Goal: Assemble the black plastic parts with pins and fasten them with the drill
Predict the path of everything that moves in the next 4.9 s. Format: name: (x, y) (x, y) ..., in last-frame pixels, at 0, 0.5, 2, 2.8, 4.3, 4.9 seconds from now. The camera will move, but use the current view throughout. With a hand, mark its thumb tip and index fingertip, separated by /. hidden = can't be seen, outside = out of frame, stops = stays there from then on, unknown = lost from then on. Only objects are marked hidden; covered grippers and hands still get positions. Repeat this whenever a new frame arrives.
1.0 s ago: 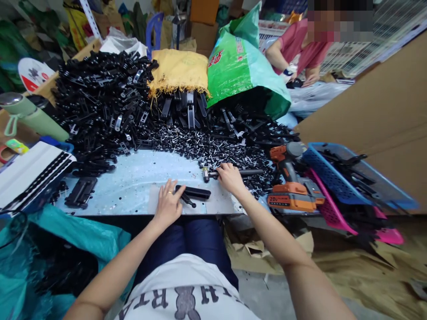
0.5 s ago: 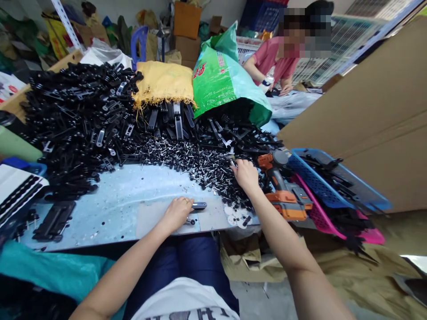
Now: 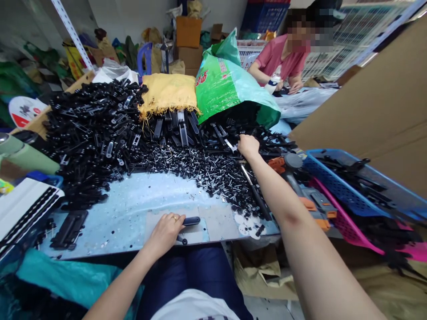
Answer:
long black plastic base: (185, 221) (188, 225) (175, 221) (178, 222) (176, 222) (186, 223)
long black plastic arm: hidden (196, 227) (199, 224) (211, 226) (197, 228) hidden
left hand: (181, 226)/(186, 219) (186, 212)/(185, 207) (193, 230)/(190, 214) (163, 163)/(163, 160) (161, 220)/(158, 225) (188, 239)/(187, 219)
right hand: (241, 142)/(241, 141) (204, 241)/(195, 231) (203, 232)/(204, 225) (195, 164)/(193, 159) (198, 227)/(191, 223) (198, 235)/(192, 221)

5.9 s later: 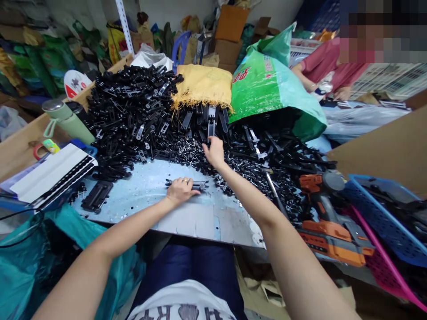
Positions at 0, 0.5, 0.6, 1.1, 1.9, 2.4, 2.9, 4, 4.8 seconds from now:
long black plastic base: (189, 185) (186, 175) stops
long black plastic base: (211, 131) (212, 138) (212, 150) (203, 205) (210, 219) (214, 215) (209, 208) (203, 215) (199, 216)
short black plastic link: hidden hidden hidden (180, 206) (197, 213) (204, 211) hidden hidden hidden
left hand: (201, 193)/(193, 182) (123, 148)/(123, 145) (115, 149)/(112, 146) (178, 209)/(178, 207) (198, 216)/(200, 201) (204, 213)/(209, 201) (202, 203)/(207, 194) (198, 217)/(205, 209) (204, 211)/(209, 205)
right hand: (204, 145)/(206, 140) (213, 141)/(216, 137) (210, 151)/(209, 146) (202, 209)/(203, 201) (209, 217)/(203, 199) (212, 222)/(213, 200) (204, 216)/(210, 195) (256, 146)/(258, 142) (248, 220)/(247, 191)

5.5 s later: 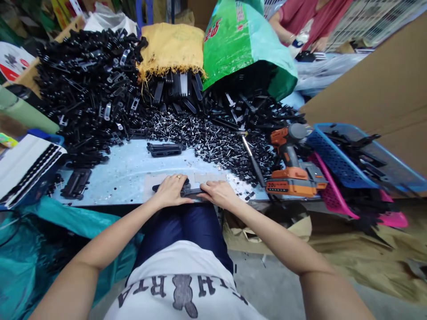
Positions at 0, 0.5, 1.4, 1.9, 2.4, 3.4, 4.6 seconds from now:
long black plastic base: (171, 188) (171, 186) (185, 178) (183, 178) (186, 179) (186, 197) (165, 186)
long black plastic arm: (194, 191) (195, 190) (211, 185) (211, 185) (203, 188) hidden hidden
left hand: (193, 198)/(188, 181) (192, 198)/(188, 184) (165, 167)/(167, 165) (167, 176)/(169, 180) (181, 184)/(183, 176) (187, 194)/(178, 194) (162, 176)/(157, 182)
right hand: (198, 195)/(204, 190) (200, 193)/(205, 187) (205, 150)/(202, 148) (201, 161)/(203, 158) (198, 184)/(197, 181) (202, 210)/(213, 196) (176, 197)/(183, 181)

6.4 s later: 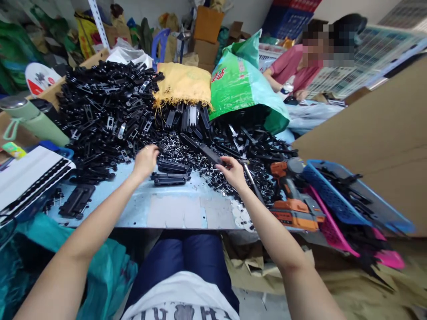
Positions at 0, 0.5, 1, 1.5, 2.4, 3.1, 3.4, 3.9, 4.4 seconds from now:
long black plastic base: (211, 156) (202, 205) (195, 216) (197, 204) (203, 208) (222, 233) (345, 208) (293, 198) (195, 204)
short black plastic link: hidden (173, 214) (177, 200) (179, 203) (189, 208) (203, 238) (311, 196) hidden hidden
left hand: (157, 153)/(157, 149) (177, 217)/(178, 205) (179, 204)/(179, 196) (180, 204)/(181, 196) (188, 206)/(191, 206) (198, 244)/(191, 247) (193, 225)/(190, 204) (151, 179)/(146, 173) (126, 157)/(123, 155)
right hand: (218, 166)/(220, 160) (199, 209)/(195, 198) (194, 223)/(184, 214) (193, 198)/(190, 191) (203, 206)/(196, 190) (214, 251)/(212, 231) (319, 199)/(332, 198) (276, 199)/(281, 190) (192, 207)/(191, 196)

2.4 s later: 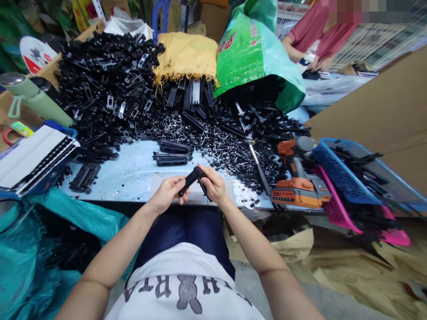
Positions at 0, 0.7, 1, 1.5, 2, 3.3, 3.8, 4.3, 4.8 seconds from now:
long black plastic base: (202, 182) (222, 204) (358, 181) (298, 172) (195, 182) (194, 182) (193, 179) (192, 183) (189, 185)
short black plastic link: (188, 182) (201, 209) (316, 170) hidden hidden hidden hidden hidden hidden
short black plastic link: hidden hidden hidden hidden hidden (179, 178) (182, 170) (184, 196) hidden
left hand: (186, 180)/(190, 182) (196, 213)/(190, 217) (192, 198)/(190, 181) (152, 158)/(147, 152) (127, 137)/(124, 135) (182, 179)/(185, 169) (181, 176)/(184, 165) (189, 183)/(195, 180) (187, 190)/(191, 183)
right hand: (201, 180)/(195, 166) (210, 219)/(210, 203) (324, 173)/(339, 171) (277, 172)/(285, 165) (193, 184)/(192, 174) (189, 180)/(185, 166) (188, 180)/(186, 163) (239, 129)/(244, 120) (248, 126)/(252, 121)

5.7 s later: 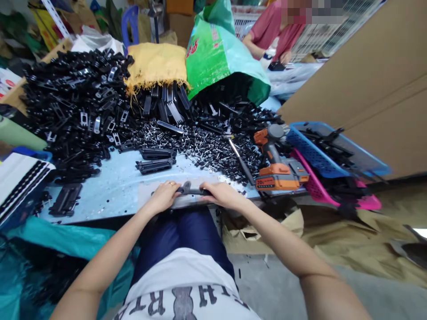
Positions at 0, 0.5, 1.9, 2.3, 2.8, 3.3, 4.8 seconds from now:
long black plastic base: (171, 191) (168, 193) (174, 189) (173, 189) (174, 190) (181, 192) (153, 172)
left hand: (180, 193)/(183, 187) (190, 204)/(183, 188) (155, 182)/(154, 183) (159, 190)/(157, 190) (159, 189)/(159, 186) (180, 201)/(182, 186) (164, 171)/(157, 161)
right hand: (200, 200)/(200, 192) (199, 200)/(200, 193) (195, 180)/(194, 175) (192, 184)/(191, 183) (191, 187)/(188, 186) (194, 197)/(187, 186) (167, 131)/(169, 128)

